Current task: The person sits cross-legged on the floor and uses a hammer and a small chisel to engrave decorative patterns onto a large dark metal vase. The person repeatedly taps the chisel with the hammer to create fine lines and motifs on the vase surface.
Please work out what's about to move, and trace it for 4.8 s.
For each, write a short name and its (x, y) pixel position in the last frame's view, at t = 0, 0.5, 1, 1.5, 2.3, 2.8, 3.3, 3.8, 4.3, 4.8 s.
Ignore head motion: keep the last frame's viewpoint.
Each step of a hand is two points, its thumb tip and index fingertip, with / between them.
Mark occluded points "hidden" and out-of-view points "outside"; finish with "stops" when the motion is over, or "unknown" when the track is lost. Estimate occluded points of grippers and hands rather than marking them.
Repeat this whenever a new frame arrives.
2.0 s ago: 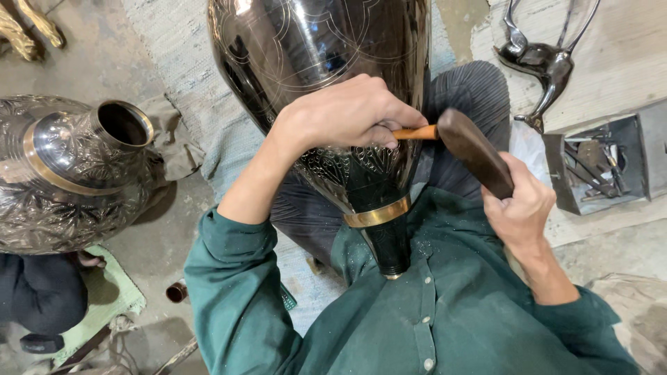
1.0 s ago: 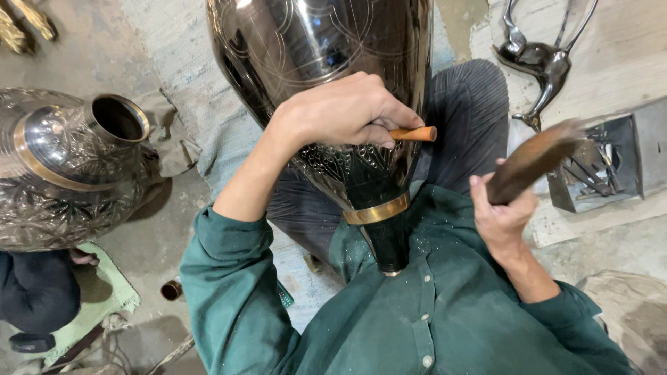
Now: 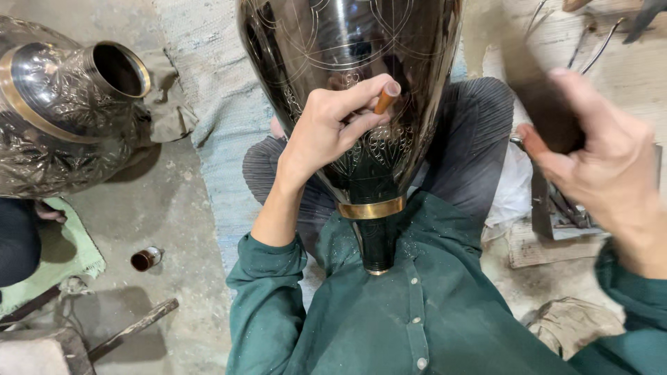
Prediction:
orange-handled chisel: (385, 100) (349, 120) (320, 136) (340, 124) (380, 98) (377, 100) hidden hidden hidden hidden
flat wooden mallet: (542, 104) (427, 93) (404, 85) (350, 102) (477, 88) (518, 142) (461, 183) (456, 185) (457, 196) (454, 203)
left hand: (385, 118)/(391, 85) (351, 122)/(340, 118) (341, 127)/(317, 130) (340, 127)/(332, 132) (382, 119)/(389, 82) (371, 104)/(379, 81) (255, 332)/(271, 319) outside/(325, 372) (338, 366)/(340, 367) (332, 340)/(334, 348)
right hand: (522, 132)/(554, 86) (530, 80)/(471, 52) (484, 78)/(434, 49) (470, 76)/(401, 43) (553, 123)/(552, 74) (510, 159)/(537, 125) (447, 194)/(477, 159) (442, 194)/(472, 155) (442, 198)/(475, 155) (442, 193)/(460, 155)

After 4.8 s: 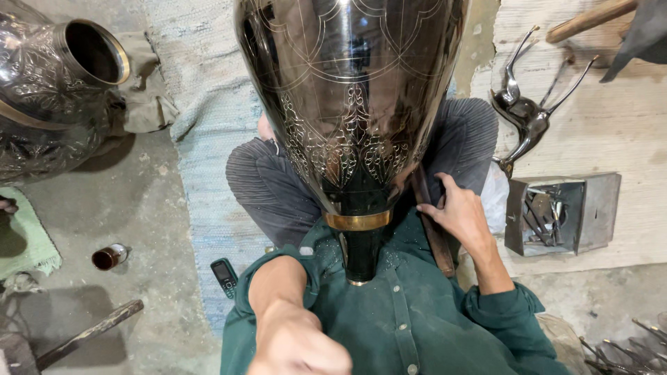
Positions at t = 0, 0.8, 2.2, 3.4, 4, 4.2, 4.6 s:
orange-handled chisel: hidden (244, 112) (242, 132) (285, 144) (299, 150) (304, 146) (301, 151)
flat wooden mallet: (431, 219) (433, 219) (424, 212) (437, 184) (434, 196) (427, 201) (428, 202)
left hand: (317, 356)/(319, 364) (254, 107)/(251, 97) (229, 131)/(235, 119) (276, 139)/(285, 123) (291, 145)/(300, 128) (298, 145)/(308, 129) (293, 148)/(303, 131)
right hand: (419, 208)/(437, 173) (460, 81)/(446, 71) (407, 210)/(430, 181) (405, 204)/(415, 187) (403, 222)/(418, 204) (395, 224)/(410, 207) (405, 228)/(416, 213)

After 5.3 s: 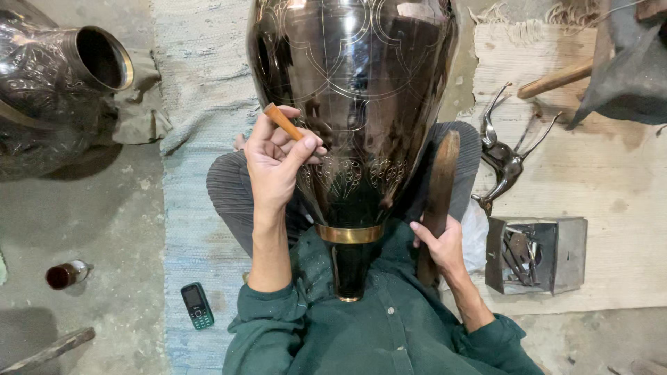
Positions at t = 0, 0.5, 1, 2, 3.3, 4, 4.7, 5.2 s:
orange-handled chisel: (289, 126) (296, 130) (296, 127) (314, 132) hidden (288, 144) (296, 134) (311, 126)
flat wooden mallet: (438, 206) (450, 198) (451, 131) (410, 94) (303, 121) (318, 91) (311, 76) (372, 86)
large dark metal vase with brass band: (352, 100) (334, 98) stops
left hand: (311, 136)/(297, 110) (319, 139)/(296, 116) (317, 134)/(293, 111) (324, 143)/(316, 120) (315, 142)/(303, 141) (308, 136)/(293, 139) (316, 132)/(301, 129) (327, 129)/(315, 113)
right hand: (413, 225)/(421, 221) (427, 213)/(439, 197) (482, 149)/(475, 113) (469, 108)/(445, 66) (326, 80)/(307, 70) (371, 55)/(341, 44) (392, 64)/(362, 47) (433, 74)/(404, 43)

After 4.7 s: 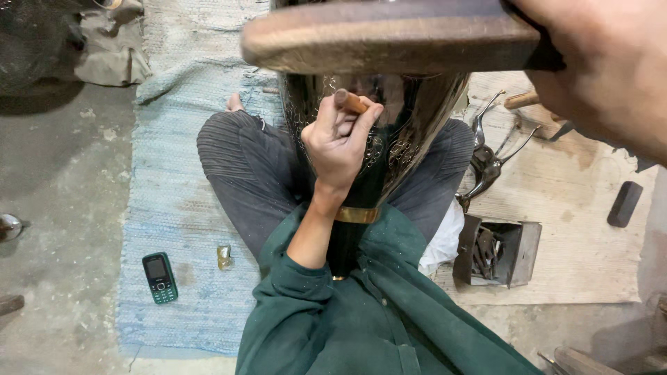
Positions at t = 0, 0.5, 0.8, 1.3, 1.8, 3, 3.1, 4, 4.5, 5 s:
orange-handled chisel: (353, 103) (376, 98) (417, 92) (413, 92) (417, 97) (371, 99) (377, 98) (363, 102) (356, 103) (374, 96)
flat wooden mallet: (417, 40) (474, 67) (523, 104) (519, 94) (503, 160) (466, 184) (470, 170) (461, 94) (430, 69) (493, 78)
left hand: (376, 107)/(361, 100) (393, 105)/(385, 85) (412, 114)/(416, 90) (411, 113)/(423, 84) (413, 105)/(429, 79) (380, 117)/(384, 88) (380, 116)/(389, 83) (368, 111)/(361, 92) (367, 117)/(364, 106) (385, 111)/(383, 81)
right hand: (518, 46)/(494, 20) (546, 69)/(537, 28) (551, 127)/(565, 97) (539, 130)/(563, 97) (509, 176)/(525, 157) (443, 199)/(472, 167) (454, 193)/(482, 158) (536, 111)/(508, 61) (522, 75)/(468, 25) (535, 118)/(532, 54)

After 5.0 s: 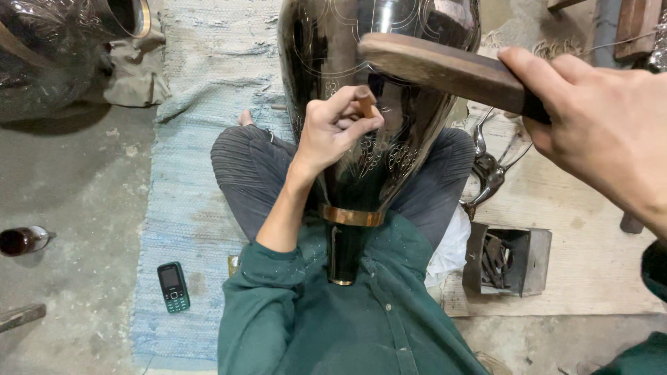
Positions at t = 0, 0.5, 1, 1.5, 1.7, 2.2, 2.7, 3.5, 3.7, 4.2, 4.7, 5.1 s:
orange-handled chisel: (366, 104) (392, 112) (414, 129) (411, 138) (411, 137) (360, 98) (377, 105) (325, 125) (328, 125) (363, 106) (392, 120) (347, 108)
flat wooden mallet: (474, 79) (483, 129) (507, 163) (475, 172) (474, 168) (476, 126) (474, 96) (406, 54) (343, 74) (452, 79) (478, 135) (483, 104)
left hand: (377, 117)/(372, 90) (392, 128)/(405, 102) (401, 139)/(423, 120) (399, 147)/(426, 131) (396, 143)/(420, 127) (368, 118)/(370, 89) (378, 121)/(383, 87) (348, 123)/(332, 122) (350, 120)/(334, 122) (371, 119)/(364, 85) (383, 132)/(402, 113) (364, 119)/(351, 95)
right hand: (518, 114)/(508, 55) (516, 154)/(531, 111) (491, 179)/(515, 154) (491, 185)/(510, 163) (492, 189)/(507, 160) (495, 155)/(502, 116) (522, 122)/(511, 71) (448, 23)/(405, 2) (435, 65)/(378, 26) (530, 88)/(497, 41) (519, 152)/(526, 113) (523, 136)/(511, 93)

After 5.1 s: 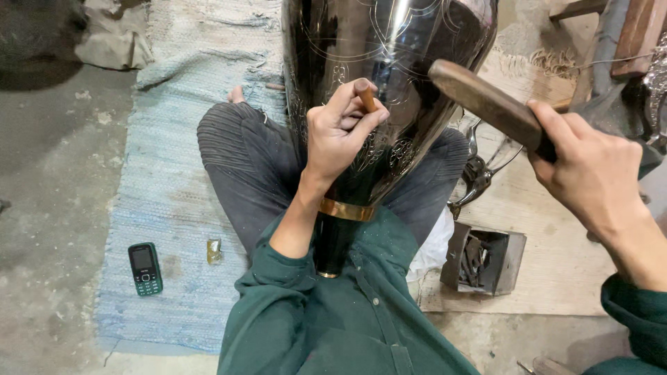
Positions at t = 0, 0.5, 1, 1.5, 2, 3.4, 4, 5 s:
orange-handled chisel: (367, 98) (374, 104) (366, 108) (358, 112) (351, 116) (405, 103) (434, 121) (431, 141)
flat wooden mallet: (500, 112) (474, 91) (404, 108) (431, 115) (471, 80) (515, 96) (485, 164) (469, 180)
left hand: (382, 111)/(373, 85) (381, 114)/(378, 87) (364, 129)/(352, 125) (363, 133)/(355, 127) (369, 118)/(347, 103) (405, 122)/(415, 89) (423, 134)/(447, 112) (416, 150)/(451, 136)
right hand: (534, 149)/(531, 105) (541, 114)/(527, 69) (509, 110)/(452, 65) (500, 102)/(435, 69) (534, 90)/(503, 48) (545, 146)/(561, 93) (499, 199)/(518, 169) (476, 197)/(509, 180)

